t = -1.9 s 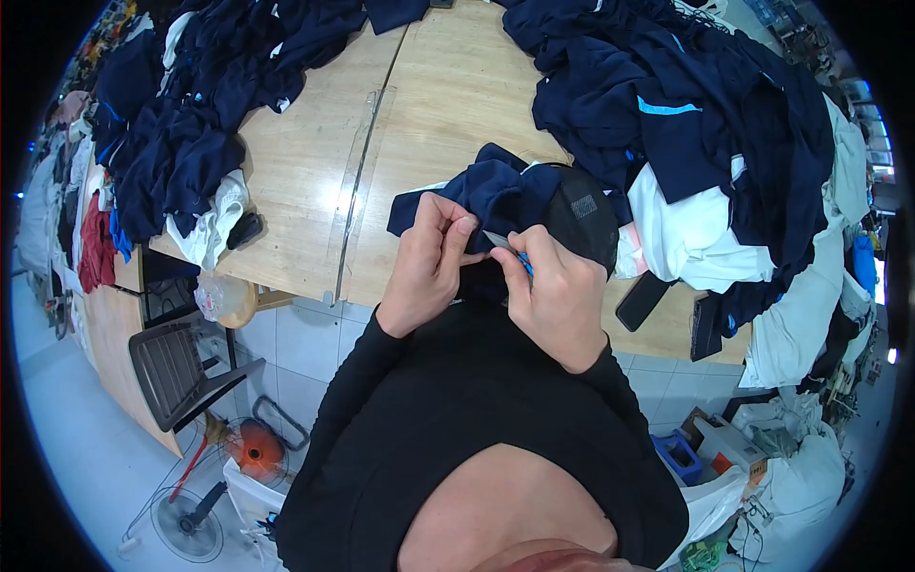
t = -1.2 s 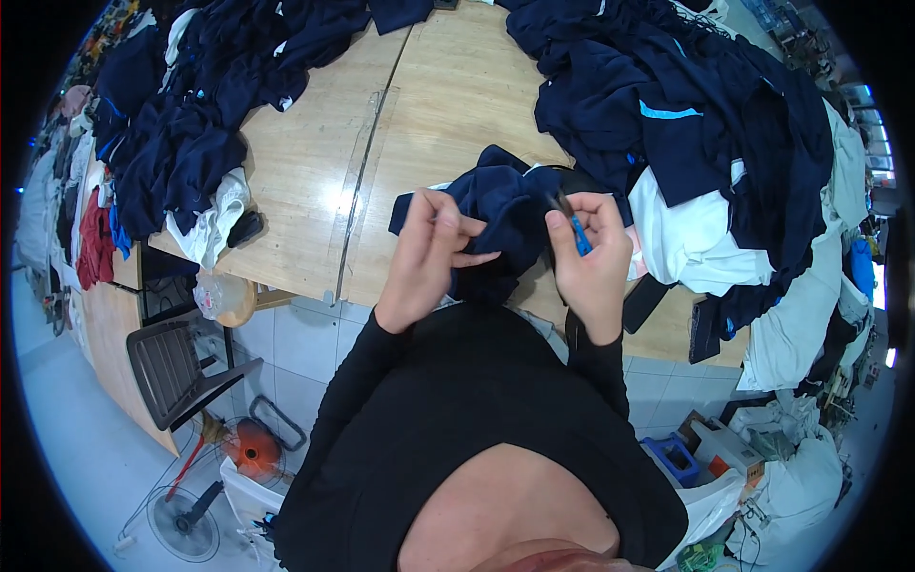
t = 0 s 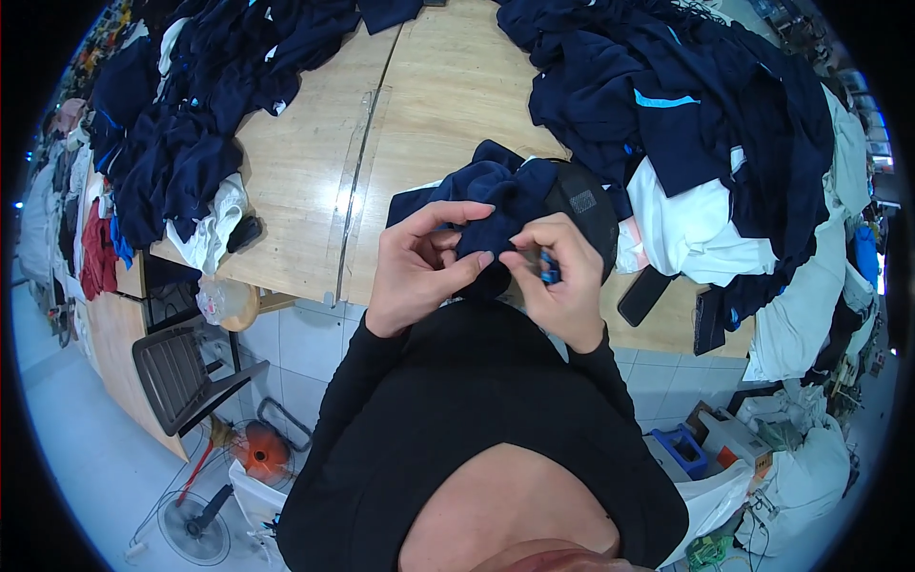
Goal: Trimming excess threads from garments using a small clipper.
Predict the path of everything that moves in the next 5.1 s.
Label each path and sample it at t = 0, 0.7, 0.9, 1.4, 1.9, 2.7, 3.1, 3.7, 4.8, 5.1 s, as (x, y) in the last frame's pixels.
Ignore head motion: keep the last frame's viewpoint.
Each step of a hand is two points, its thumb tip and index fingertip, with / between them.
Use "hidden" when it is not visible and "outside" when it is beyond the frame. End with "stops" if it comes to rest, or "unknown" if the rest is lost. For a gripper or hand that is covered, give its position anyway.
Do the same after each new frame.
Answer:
small blue thread clipper: (545, 266) (530, 257) (542, 255) (550, 254) (531, 258) (540, 248) (531, 253) (549, 249) (527, 265) (527, 268)
left hand: (486, 262)/(483, 211) (477, 254)/(476, 206) (477, 254)/(475, 207) (453, 218)/(435, 161) (457, 221)/(440, 164) (494, 245)/(480, 214) (492, 238)/(479, 213) (480, 241)/(488, 246) (475, 274)/(475, 264) (474, 279)/(474, 270)
right hand: (514, 252)/(526, 243) (503, 261)/(528, 241) (511, 253)/(530, 241) (520, 241)/(520, 237) (495, 246)/(501, 236) (510, 234)/(509, 237) (506, 241)/(510, 240) (525, 236)/(527, 231) (498, 269)/(517, 252) (497, 273)/(519, 256)

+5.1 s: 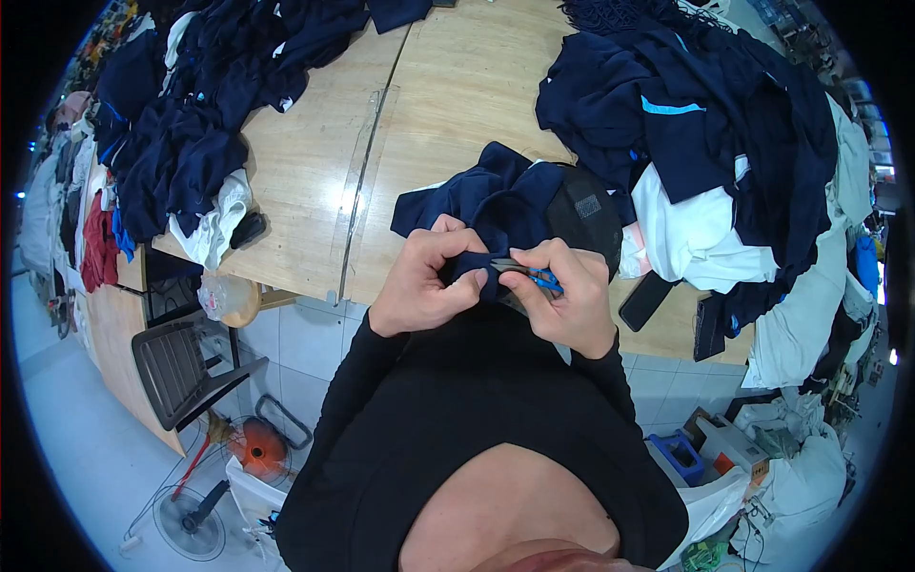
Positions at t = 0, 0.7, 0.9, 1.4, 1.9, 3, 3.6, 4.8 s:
navy blue shorts: (483, 209) (482, 201) (495, 204) (497, 201) (514, 210) (421, 168) (457, 152) (406, 171)
small blue thread clipper: (532, 272) (545, 269) (584, 247) (562, 237) hidden (549, 228) (631, 152) (590, 275)
left hand: (479, 281)/(479, 272) (497, 275)/(497, 263) (495, 270)/(501, 254) (510, 269)/(512, 192) (480, 240)/(483, 216) (472, 257)/(497, 189) (381, 180)/(374, 171) (380, 171)/(377, 145)
right hand: (502, 276)/(524, 260) (501, 263)/(516, 243) (557, 228)/(560, 232) (519, 236)/(531, 219) (590, 213)/(590, 222) (502, 227)/(515, 175) (609, 144)/(614, 113) (554, 262)/(546, 233)

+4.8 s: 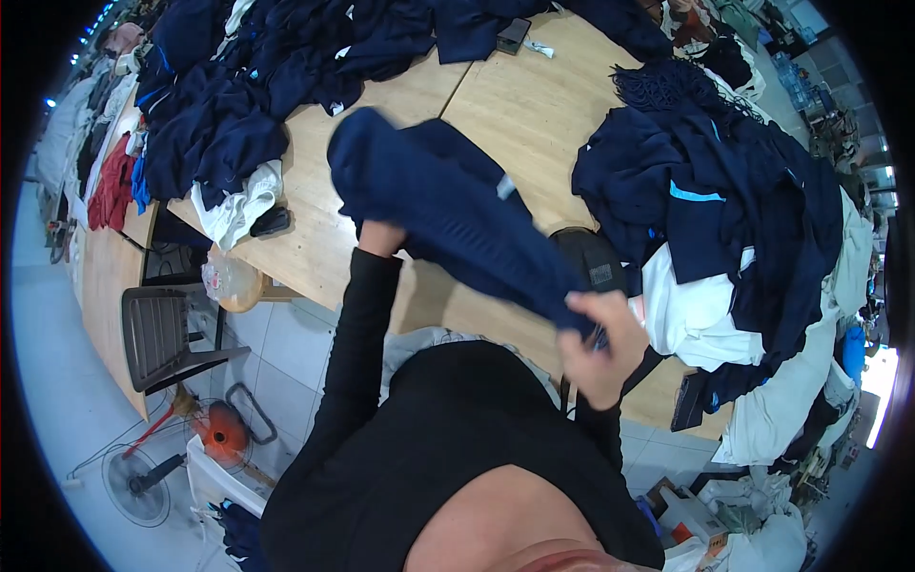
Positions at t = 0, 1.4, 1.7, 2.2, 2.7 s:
navy blue shorts: (446, 207) (471, 226) (476, 232) stops
small blue thread clipper: (600, 339) (560, 281) (563, 288) (525, 299) (519, 288)
left hand: (419, 200)/(420, 175) (507, 282)/(520, 264) (474, 340)/(507, 313) (626, 481)/(591, 495) (597, 473)/(588, 475)
right hand: (569, 321)/(570, 296) (542, 267)/(540, 263) (548, 270)/(545, 266) (506, 292)/(506, 290) (500, 287)/(498, 283)

